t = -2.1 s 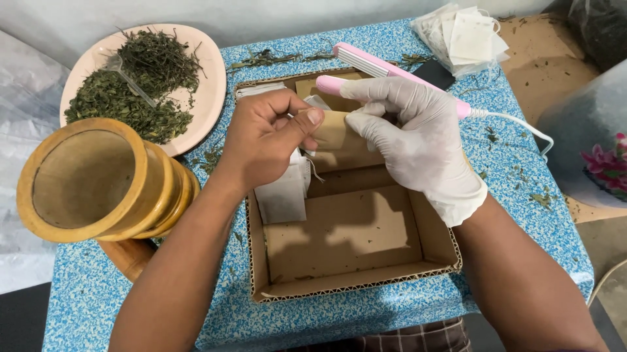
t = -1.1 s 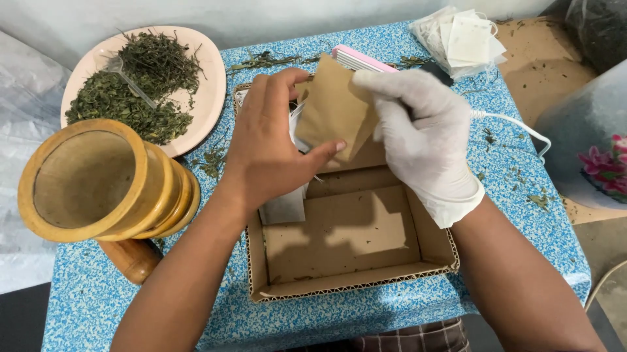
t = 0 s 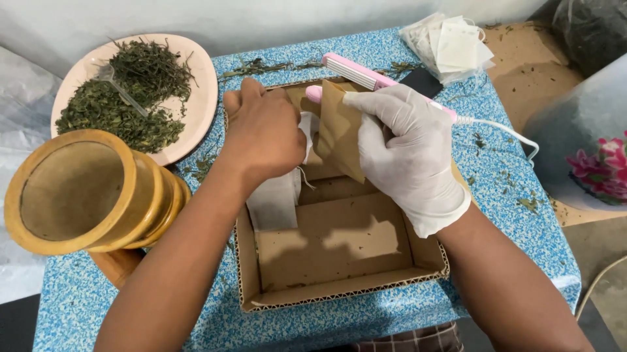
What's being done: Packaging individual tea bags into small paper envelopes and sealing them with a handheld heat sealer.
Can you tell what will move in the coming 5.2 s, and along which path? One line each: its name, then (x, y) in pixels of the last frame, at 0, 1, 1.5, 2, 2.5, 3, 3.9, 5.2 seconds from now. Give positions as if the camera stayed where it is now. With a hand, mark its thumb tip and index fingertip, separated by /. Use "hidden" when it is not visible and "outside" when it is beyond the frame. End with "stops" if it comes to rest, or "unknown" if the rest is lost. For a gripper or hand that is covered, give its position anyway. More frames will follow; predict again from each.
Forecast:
small brown paper envelope: (343, 129) (338, 129) (327, 142) (326, 142) (327, 137) (331, 143) (330, 138) (322, 131)
white tea bag: (273, 200) (274, 191) (286, 214) (286, 221) (294, 227) (292, 236) (290, 175) hidden
left hand: (284, 137)/(277, 152) (235, 174)/(237, 191) (310, 182)/(307, 174) (322, 192)/(291, 129) (337, 200)/(293, 98) (287, 193)/(298, 113) (285, 158)/(290, 93) (341, 171)/(304, 102)
right hand: (375, 110)/(349, 100) (373, 106)/(348, 101) (349, 122)/(329, 118) (349, 124)/(328, 118) (355, 121)/(333, 114) (354, 123)/(331, 119) (355, 125)/(327, 120) (380, 96)/(370, 56)

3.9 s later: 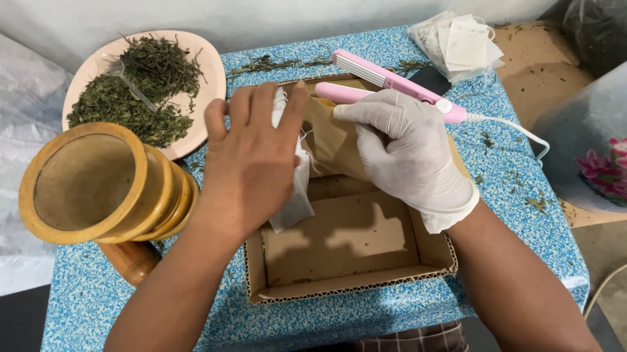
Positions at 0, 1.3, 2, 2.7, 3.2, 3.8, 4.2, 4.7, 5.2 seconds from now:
small brown paper envelope: (338, 135) (329, 129) (333, 130) (342, 118) (335, 106) (345, 120) (347, 126) (340, 112) (337, 107)
left hand: (292, 155)/(299, 90) (348, 168)/(312, 99) (344, 166)/(322, 92) (318, 157)/(319, 88) (321, 153)/(305, 73) (330, 160)/(321, 90) (320, 152)/(330, 100) (329, 154)/(317, 80) (336, 152)/(308, 80)
right hand: (363, 122)/(336, 116) (388, 93)/(379, 53) (335, 146)/(331, 133) (338, 133)/(341, 122) (336, 122)/(340, 90) (340, 139)/(345, 140) (338, 139)/(329, 106) (341, 127)/(343, 134) (339, 128)/(351, 128)

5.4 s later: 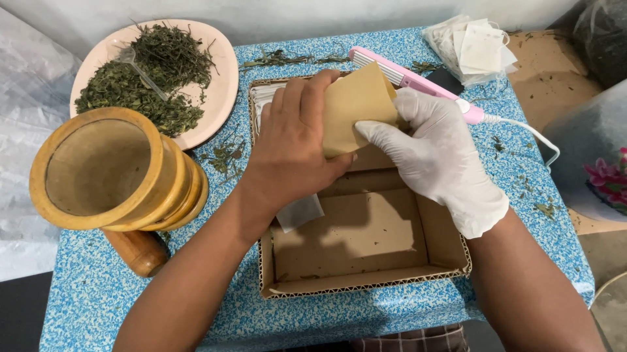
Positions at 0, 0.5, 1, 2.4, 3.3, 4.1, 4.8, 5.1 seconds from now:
small brown paper envelope: (358, 109) (352, 130) (351, 128) (352, 132) (352, 133) (350, 136) (352, 140) (356, 133)
left hand: (354, 157)/(335, 77) (354, 136)/(346, 95) (344, 122)/(346, 97) (352, 134)/(350, 111) (359, 146)/(354, 115) (343, 122)/(339, 115) (339, 123)/(339, 119) (355, 136)/(349, 120)
right hand: (361, 126)/(373, 137) (369, 135)/(346, 85) (380, 117)/(362, 95) (385, 126)/(357, 56) (383, 117)/(358, 82) (387, 123)/(366, 89) (379, 112)/(370, 90) (388, 100)/(379, 78)

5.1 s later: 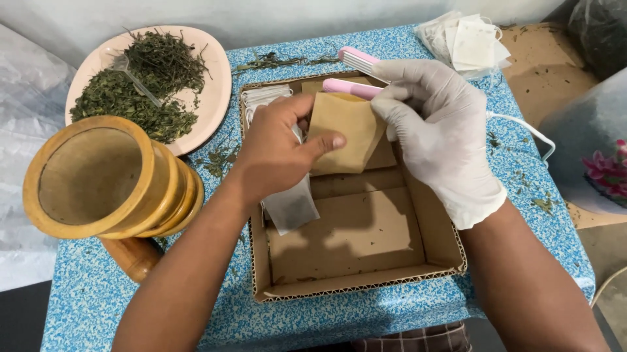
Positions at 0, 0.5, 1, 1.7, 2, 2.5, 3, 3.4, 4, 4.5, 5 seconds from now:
small brown paper envelope: (346, 133) (345, 135) (348, 125) (344, 133) (344, 135) (343, 132) (344, 135) (342, 134) (341, 134) (342, 141) (338, 144)
pink handheld heat sealer: (400, 87) (400, 87) (400, 87) (400, 87) (400, 87) (418, 63) (383, 118) (385, 121) (382, 118) (378, 129) (379, 131)
left hand: (345, 136)/(340, 120) (338, 134)/(341, 124) (339, 129)/(324, 131) (339, 125)/(343, 102) (338, 132)/(340, 101) (333, 128)/(324, 96) (341, 132)/(322, 81) (347, 137)/(332, 82) (347, 141)/(334, 80) (325, 136)/(340, 115) (355, 149)/(348, 123)
right hand: (376, 99)/(365, 78) (359, 120)/(357, 59) (369, 113)/(379, 53) (363, 117)/(361, 68) (404, 87)/(413, 48) (405, 93)/(414, 71) (366, 134)/(371, 103) (365, 129)/(370, 112) (366, 126)/(366, 109) (363, 136)/(355, 124) (362, 140)/(350, 128)

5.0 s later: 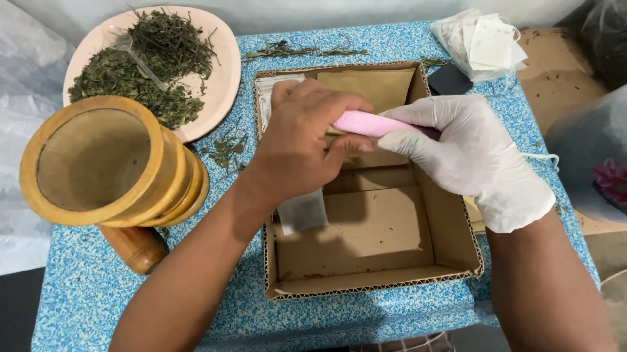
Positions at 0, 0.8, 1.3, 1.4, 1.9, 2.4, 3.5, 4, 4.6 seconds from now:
small brown paper envelope: (357, 139) (357, 136) (360, 127) (358, 127) (359, 136) (359, 123) (366, 115) (365, 119) (370, 111)
pink handheld heat sealer: (402, 128) (403, 125) (409, 111) (407, 109) (404, 104) (402, 105) (402, 109) (409, 108) (404, 103)
left hand: (376, 145)/(368, 118) (366, 140)/(365, 71) (370, 134)/(364, 70) (369, 132)/(363, 69) (368, 129)/(364, 69) (363, 122)/(354, 69) (360, 119)/(345, 65) (364, 124)/(345, 68) (377, 106)/(377, 85)
right hand: (381, 136)/(368, 124) (382, 140)/(379, 117) (382, 124)/(391, 96) (380, 119)/(390, 95) (378, 115)/(398, 81) (375, 119)/(390, 85) (376, 131)/(392, 85) (381, 123)/(395, 92) (377, 115)/(388, 67)

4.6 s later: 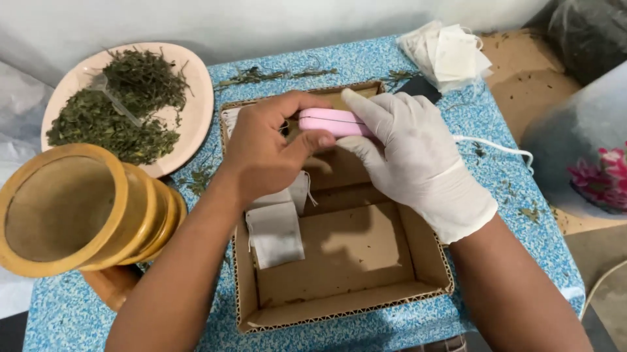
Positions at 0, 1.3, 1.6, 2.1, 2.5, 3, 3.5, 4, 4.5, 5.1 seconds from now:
small brown paper envelope: (333, 137) (325, 129) (323, 130) (320, 130) (321, 132) (312, 127) (316, 131) (318, 132) (326, 142) (325, 126)
pink handheld heat sealer: (367, 125) (365, 133) (363, 135) (364, 130) (366, 134) (373, 128) (374, 130) (382, 125) (374, 133) (372, 135)
left hand: (336, 134)/(337, 112) (335, 145)/(330, 87) (328, 145)/(332, 101) (327, 144)/(325, 92) (327, 149)/(329, 95) (332, 134)/(315, 89) (334, 138)/(320, 91) (333, 137)/(311, 97) (339, 149)/(320, 99) (339, 141)/(315, 100)
right hand: (343, 138)/(347, 93) (343, 142)/(346, 118) (339, 141)/(343, 124) (340, 144)/(342, 111) (341, 148)/(346, 116) (347, 142)/(351, 109) (347, 144)/(349, 114) (353, 133)/(349, 110) (347, 141)/(349, 122) (344, 150)/(332, 113)

